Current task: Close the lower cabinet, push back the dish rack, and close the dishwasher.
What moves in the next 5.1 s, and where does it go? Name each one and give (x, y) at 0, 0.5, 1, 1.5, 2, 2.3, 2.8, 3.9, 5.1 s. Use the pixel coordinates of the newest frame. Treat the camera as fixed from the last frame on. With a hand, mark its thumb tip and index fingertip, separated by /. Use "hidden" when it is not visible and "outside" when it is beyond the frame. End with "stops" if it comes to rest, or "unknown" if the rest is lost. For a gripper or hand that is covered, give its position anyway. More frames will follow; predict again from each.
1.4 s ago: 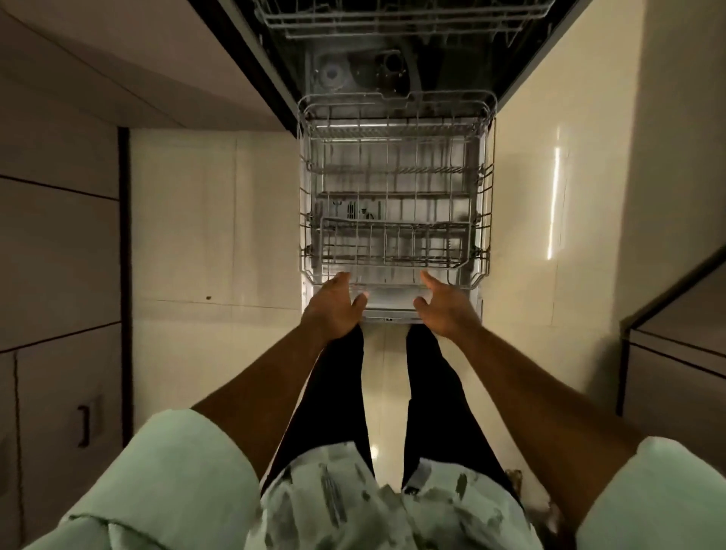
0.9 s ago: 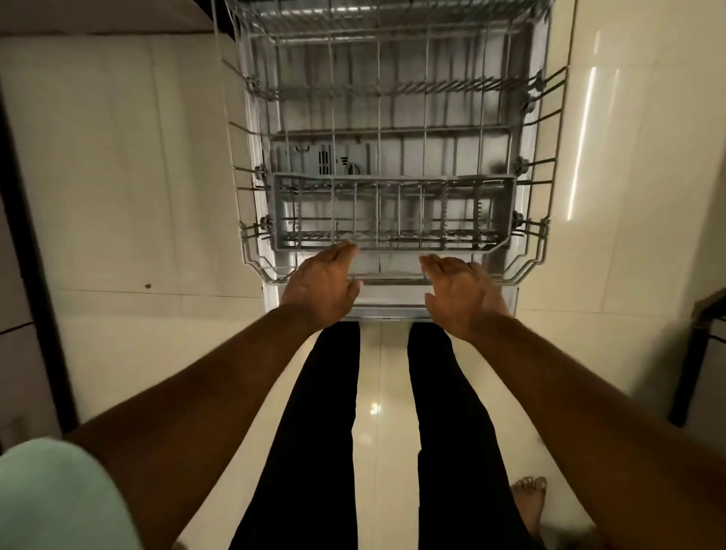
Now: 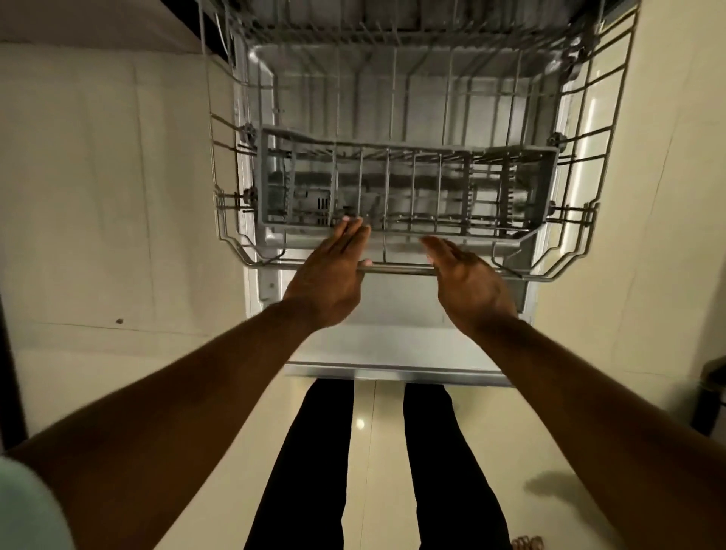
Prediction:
grey wire dish rack with cutlery section: (408, 119) outside outside outside outside outside stops
stainless steel dishwasher door: (397, 215) (397, 215) (397, 215) (397, 215) (397, 215) (397, 215) (397, 215) (391, 255) (398, 248)
left hand: (364, 255)/(363, 217) (364, 128)/(371, 65) (374, 3)/outside (406, 37)/outside (398, 28)/outside (412, 62)/outside (366, 266)/(346, 206) (308, 374)/(336, 372) (270, 451)/(321, 443)
right hand: (445, 255)/(426, 221) (457, 108)/(437, 86) outside (447, 22)/outside (446, 35)/outside (434, 58)/outside (430, 254)/(432, 188) (446, 373)/(429, 361) (489, 464)/(457, 444)

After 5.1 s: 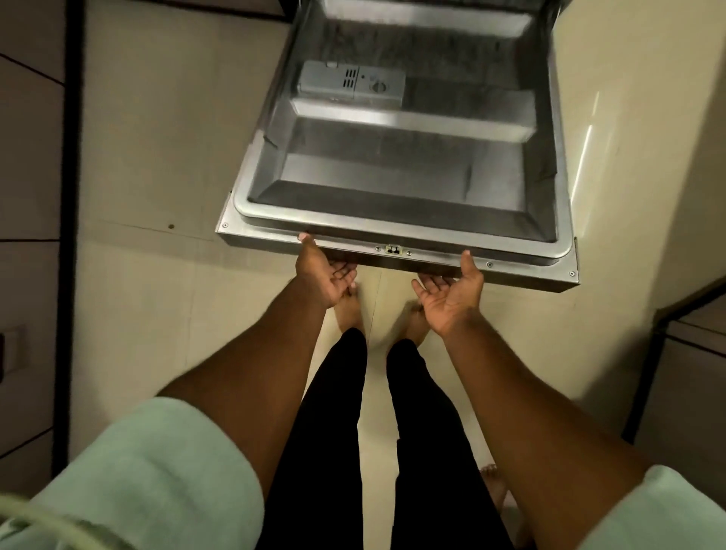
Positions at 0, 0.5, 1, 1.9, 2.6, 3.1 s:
stainless steel dishwasher door: (408, 130) (428, 63) outside outside outside hidden
left hand: (309, 231)/(339, 256) (317, 124)/(336, 160) outside outside outside outside
right hand: (457, 251)/(437, 265) (506, 147)/(490, 176) outside outside outside outside

